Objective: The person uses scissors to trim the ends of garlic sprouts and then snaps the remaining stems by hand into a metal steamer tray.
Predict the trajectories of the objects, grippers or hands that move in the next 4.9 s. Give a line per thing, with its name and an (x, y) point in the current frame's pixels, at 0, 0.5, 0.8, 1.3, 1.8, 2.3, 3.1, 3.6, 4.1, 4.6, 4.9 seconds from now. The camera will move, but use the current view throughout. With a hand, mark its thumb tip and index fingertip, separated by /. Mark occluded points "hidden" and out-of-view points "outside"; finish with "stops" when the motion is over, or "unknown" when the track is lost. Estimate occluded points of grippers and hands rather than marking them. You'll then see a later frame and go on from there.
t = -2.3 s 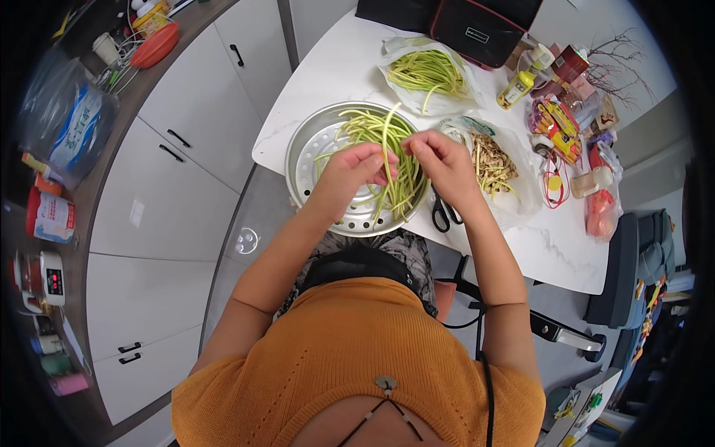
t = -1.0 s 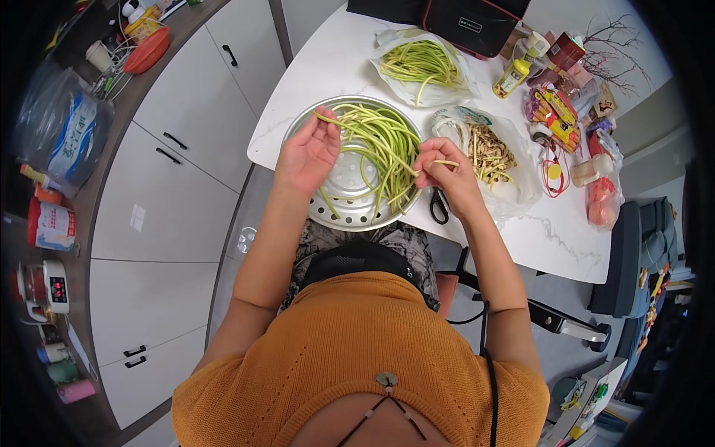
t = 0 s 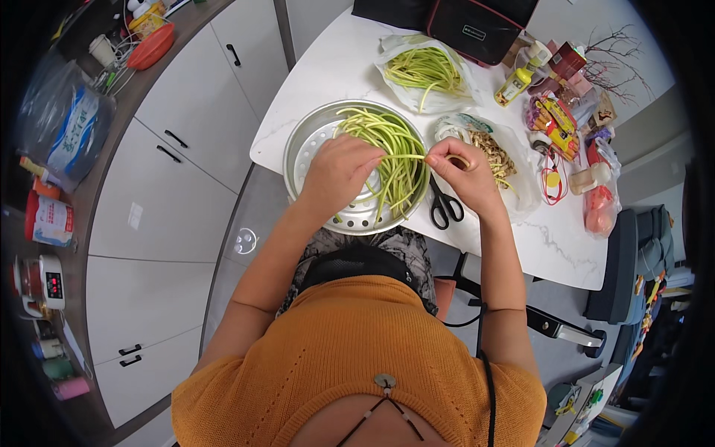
green garlic sprout: (393, 156) (367, 178) (336, 152) (344, 153) (394, 162) (397, 159) hidden hidden hidden hidden hidden
green garlic sprout: hidden hidden hidden hidden hidden hidden hidden hidden (420, 192) (404, 198) (405, 213)
left hand: (374, 161)/(379, 154) (361, 144)/(372, 146) (329, 121)/(340, 120) (330, 164)/(328, 154) (386, 166)/(393, 170) (387, 167)/(391, 173) (358, 165)/(359, 164) (361, 166)/(362, 166) (371, 160)/(374, 153) (381, 158)/(385, 154) (389, 169)/(393, 169)
right hand: (426, 162)/(428, 163) (386, 192)/(394, 188) (418, 178)/(423, 172) (465, 153)/(464, 146) (412, 154)/(401, 152) (409, 155)/(399, 152) (440, 168)/(439, 159) (412, 156)/(414, 147) (416, 151)/(419, 148) (403, 165)/(402, 158) (405, 163)/(403, 151)

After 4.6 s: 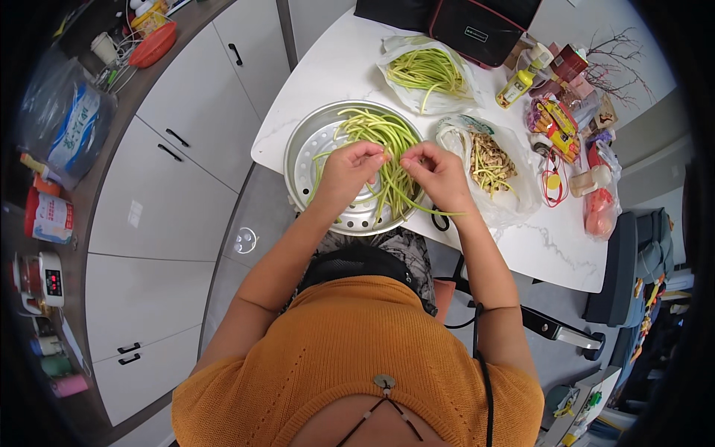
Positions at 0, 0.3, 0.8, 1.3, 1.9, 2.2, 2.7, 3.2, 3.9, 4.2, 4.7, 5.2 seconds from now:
green garlic sprout: (404, 199) (405, 214) (380, 210) (376, 205) (365, 204) (353, 186) (356, 153) (366, 158) (392, 163) (385, 165) (378, 177) (391, 158)
left hand: (382, 159)/(386, 155) (390, 169)/(394, 169) (393, 169)/(394, 165) (387, 159)/(389, 158) (387, 156)/(390, 155) (359, 135)/(361, 134) (318, 113)/(317, 112) (338, 130)/(331, 113) (382, 165)/(386, 157) (379, 161)/(383, 159) (375, 162)/(382, 159) (377, 158)/(380, 150)
right hand: (404, 166)/(403, 159) (405, 163)/(404, 151) (408, 160)/(411, 161) (398, 173)/(404, 170) (395, 167)/(402, 160) (395, 176)/(400, 174) (407, 178)/(402, 176) (405, 170)/(407, 167) (403, 169)/(406, 165) (397, 172)/(403, 174) (389, 175)/(394, 177) (402, 166)/(403, 163)

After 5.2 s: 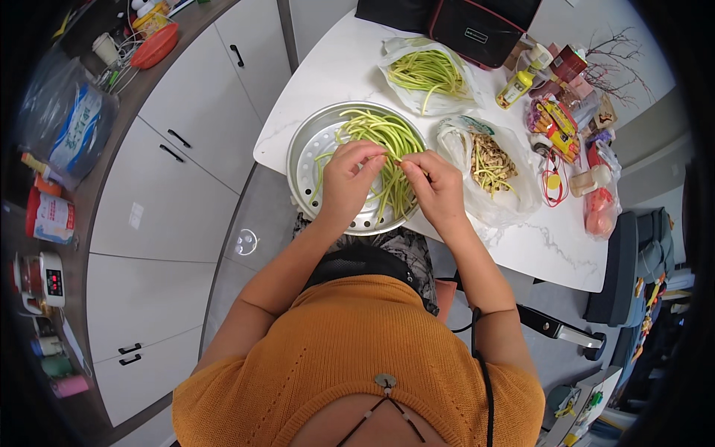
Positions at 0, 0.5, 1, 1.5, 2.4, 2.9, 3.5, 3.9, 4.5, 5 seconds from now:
green garlic sprout: (392, 159) (388, 166) (391, 165) (377, 151) (326, 177) hidden hidden hidden hidden hidden
green garlic sprout: hidden hidden hidden hidden hidden hidden hidden hidden (384, 181) (377, 144)
left hand: (378, 159)/(382, 150) (383, 164)/(388, 148) (387, 169)/(392, 157) (353, 142)/(362, 136) (325, 154)/(334, 148) (320, 159)/(328, 155) (356, 194)/(358, 190) (365, 176)/(364, 169) (355, 186)/(355, 180) (336, 163)/(340, 159)
right hand: (404, 166)/(404, 163) (395, 175)/(396, 177) (399, 173)/(400, 173) (414, 169)/(414, 168) (510, 166)/(512, 160) (505, 156)/(508, 153) (472, 158)/(474, 155) (449, 163)/(449, 157) (413, 157)/(411, 152) (418, 158)/(414, 152)

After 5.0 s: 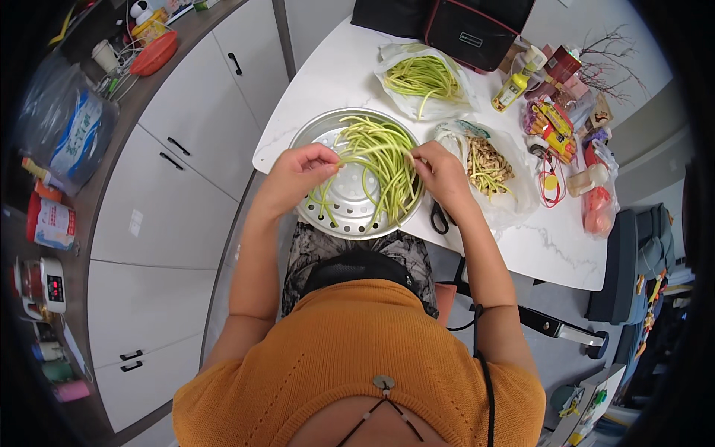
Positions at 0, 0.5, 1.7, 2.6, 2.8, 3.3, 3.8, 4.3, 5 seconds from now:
green garlic sprout: (374, 150) (385, 146) (404, 171) (383, 168) (387, 168) (393, 172) (360, 159) (355, 155) (376, 166)
left hand: (334, 169)/(337, 165) (342, 169)/(346, 167) (388, 186)/(393, 177) (372, 154)/(386, 149) (377, 160)/(387, 147) (381, 166)/(388, 159) (333, 137)/(345, 131) (319, 134)/(330, 128) (343, 151)/(341, 127)
right hand: (414, 163)/(410, 156) (424, 167)/(418, 157) (429, 163)/(429, 158) (395, 189)/(400, 186) (401, 186)/(406, 183) (408, 183)/(412, 181) (442, 177)/(442, 173) (481, 167)/(484, 154) (412, 182)/(416, 177)

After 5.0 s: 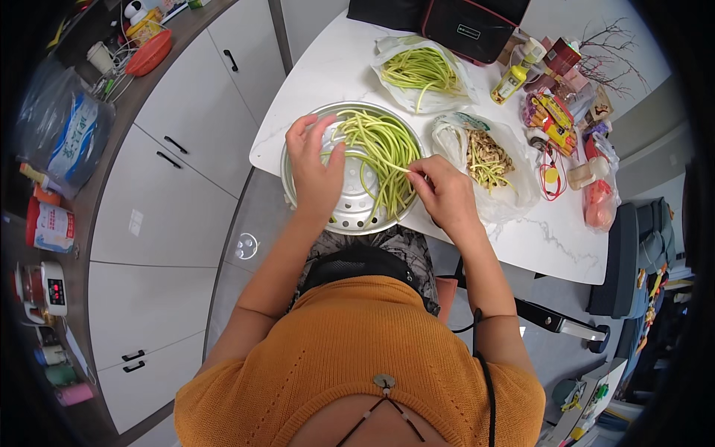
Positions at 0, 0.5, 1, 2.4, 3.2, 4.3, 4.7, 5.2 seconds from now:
green garlic sprout: (374, 160) (398, 172) (391, 168) (387, 169) (393, 164) (410, 181) (396, 175) (413, 174)
left hand: (341, 145)/(338, 121) (385, 177)/(390, 169) (381, 167)/(387, 164) (380, 170)/(385, 158) (383, 172)/(384, 165) (399, 187)/(398, 182) (386, 174)/(386, 169) (400, 180)/(401, 173)
right hand: (412, 176)/(415, 171) (413, 176)/(419, 173) (403, 180)/(408, 179) (396, 182)/(404, 181) (414, 170)/(420, 169) (423, 159)/(423, 184) (414, 170)/(417, 196) (454, 181)/(449, 188)

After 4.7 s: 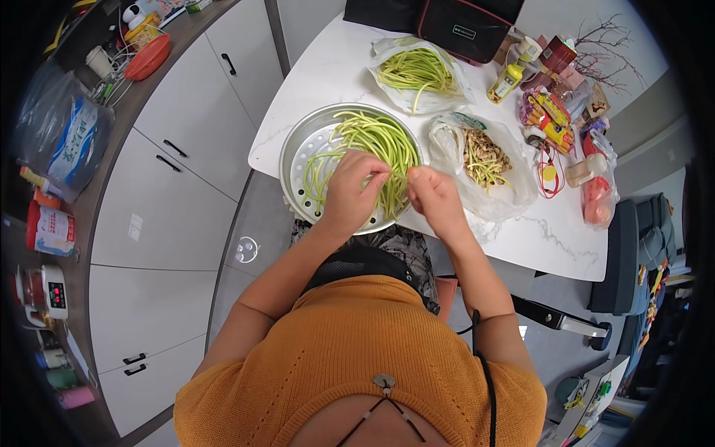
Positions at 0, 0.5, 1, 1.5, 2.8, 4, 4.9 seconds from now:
black scissors: (438, 208) (438, 208) (440, 199) (455, 216) (496, 196) (440, 204) (444, 226)
green garlic sprout: (393, 174) (410, 173) (406, 165) (419, 153) (475, 177) (334, 155) hidden
left hand: (383, 174)/(383, 169) (397, 179)/(398, 173) (401, 166)/(404, 164) (412, 160)/(412, 154) (465, 170)/(466, 163) (330, 177)/(327, 174) (375, 180)/(377, 171)
right hand: (411, 170)/(414, 195) (451, 180)/(446, 187) (436, 215)/(445, 187) (454, 229)/(453, 201) (489, 204)/(487, 190) (442, 189)/(445, 180) (421, 179)/(411, 168)

